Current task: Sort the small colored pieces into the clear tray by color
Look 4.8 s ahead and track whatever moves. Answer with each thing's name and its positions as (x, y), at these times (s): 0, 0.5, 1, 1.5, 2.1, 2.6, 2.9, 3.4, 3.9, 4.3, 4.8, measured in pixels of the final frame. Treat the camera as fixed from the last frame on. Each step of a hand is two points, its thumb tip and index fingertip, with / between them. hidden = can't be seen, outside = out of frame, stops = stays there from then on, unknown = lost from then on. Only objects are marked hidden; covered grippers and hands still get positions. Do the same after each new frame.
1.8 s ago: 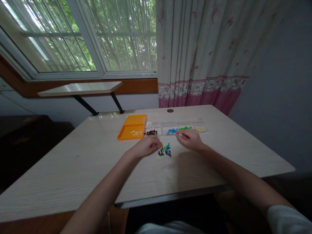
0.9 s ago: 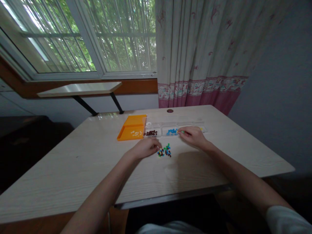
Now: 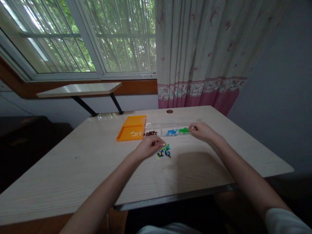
small white bead: (164, 145) (167, 145) (167, 144) (161, 135) (160, 134) (142, 130) hidden hidden hidden hidden hidden
small green bead: hidden hidden hidden hidden (169, 146) (169, 146) (169, 143) (169, 142) (167, 143) (166, 144) (171, 138)
left hand: (163, 145)/(164, 145) (166, 146)/(166, 146) (167, 147)/(167, 146) (160, 137)/(160, 137) (159, 137)/(159, 136) (142, 131)/(141, 132) (136, 133)/(134, 133) (164, 144)/(164, 144) (165, 145)/(166, 146) (166, 145)/(166, 145) (163, 147)/(163, 148)
right hand: (191, 130)/(189, 131) (168, 148)/(168, 146) (169, 147)/(168, 145) (172, 147)/(168, 145) (172, 146)/(169, 145) (171, 146)/(170, 145) (171, 143)/(170, 143) (169, 143)/(169, 144) (169, 145)/(168, 145) (169, 146)/(168, 145) (172, 141)/(171, 140)

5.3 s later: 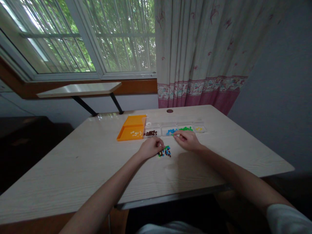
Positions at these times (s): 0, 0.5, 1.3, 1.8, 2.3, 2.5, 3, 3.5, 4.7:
small green bead: hidden hidden (165, 144) (166, 143) (164, 145) (164, 145) (164, 146) (168, 143) (177, 131)
right hand: (175, 137)/(173, 136) (179, 133)/(176, 131) (183, 130)/(182, 129) (169, 143)/(168, 142) (171, 143)/(169, 143) (170, 143)/(169, 144) (170, 144)/(169, 144) (170, 144)/(169, 143) (178, 132)/(177, 130)

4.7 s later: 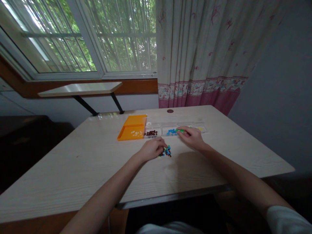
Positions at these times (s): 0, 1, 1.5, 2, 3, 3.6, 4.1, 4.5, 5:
small green bead: hidden hidden (166, 145) (168, 141) (178, 130) (183, 127) hidden hidden hidden
left hand: (161, 148)/(168, 148) (162, 145)/(162, 146) (164, 144)/(165, 145) (168, 142)/(168, 144) (162, 145)/(165, 146) (162, 145)/(163, 146) (161, 146)/(162, 147) (164, 144)/(165, 145) (166, 144)/(167, 144)
right hand: (179, 132)/(178, 130) (187, 127)/(187, 127) (184, 129)/(183, 128) (169, 143)/(169, 140) (179, 132)/(178, 129) (184, 129)/(183, 127) (187, 128)/(186, 128) (171, 144)/(170, 143) (170, 145)/(169, 144)

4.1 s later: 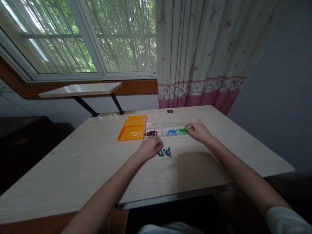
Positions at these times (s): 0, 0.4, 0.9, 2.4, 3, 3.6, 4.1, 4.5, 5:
small green bead: hidden (166, 145) (168, 144) (178, 133) hidden hidden hidden hidden hidden
small blue bead: hidden hidden hidden hidden hidden (167, 143) (168, 144) (168, 142) (181, 130)
left hand: (161, 146)/(162, 147) (164, 145)/(165, 145) (166, 144)/(167, 144) (162, 149)/(164, 149) (161, 148)/(162, 149) (165, 144)/(165, 144) (168, 146)/(166, 146) (167, 144)/(167, 142) (161, 148)/(163, 150)
right hand: (187, 129)/(185, 128) (171, 144)/(170, 143) (170, 145)/(169, 144) (179, 135)/(177, 134) (188, 128)/(187, 127) (171, 144)/(169, 143) (170, 146)/(168, 145) (171, 144)/(169, 143) (183, 130)/(181, 129)

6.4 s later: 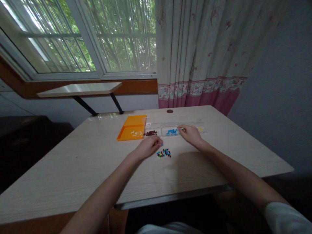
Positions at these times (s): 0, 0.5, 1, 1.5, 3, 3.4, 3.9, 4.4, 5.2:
small blue bead: (162, 144) (165, 144) (166, 143) (176, 130) hidden hidden hidden hidden hidden
small dark brown bead: hidden hidden hidden hidden (163, 145) (164, 143) (165, 142) (167, 140) (160, 133)
left hand: (160, 145)/(161, 145) (165, 144)/(164, 145) (165, 145)/(164, 144) (163, 149)/(163, 150) (160, 146)/(163, 148) (164, 144)/(163, 144) (168, 144)/(165, 143) (166, 143)/(166, 141) (158, 135)/(158, 134)
right hand: (180, 129)/(178, 128) (168, 146)/(167, 145) (170, 144)/(168, 143) (179, 131)/(177, 129) (175, 134)/(172, 133) (167, 145)/(166, 143) (168, 144)/(167, 143) (169, 141)/(167, 141) (170, 149)/(168, 149)

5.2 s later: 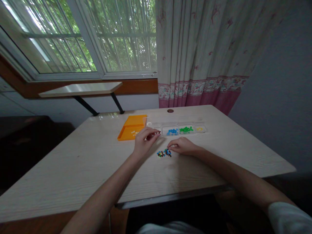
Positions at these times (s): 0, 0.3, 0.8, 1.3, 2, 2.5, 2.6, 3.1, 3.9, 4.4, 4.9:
small dark brown bead: (168, 148) (168, 148) (168, 142) (167, 141) (163, 135) (156, 130) (156, 130) (156, 129) hidden hidden hidden
left hand: (159, 135)/(158, 133) (157, 132)/(157, 131) (154, 134)/(155, 134) (165, 143)/(166, 141) (162, 137)/(162, 136) (155, 132)/(155, 130) (155, 132)/(155, 130) (155, 132)/(155, 130) (153, 132)/(153, 130) (166, 146)/(167, 143) (166, 145)/(166, 143)
right hand: (171, 148)/(168, 148) (170, 148)/(168, 149) (170, 142)/(169, 142) (169, 142)/(168, 141) (170, 143)/(169, 142) (171, 151)/(171, 151) (171, 151)/(170, 151) (170, 149)/(169, 149) (171, 148)/(169, 148) (170, 143)/(169, 143) (170, 143)/(169, 142)

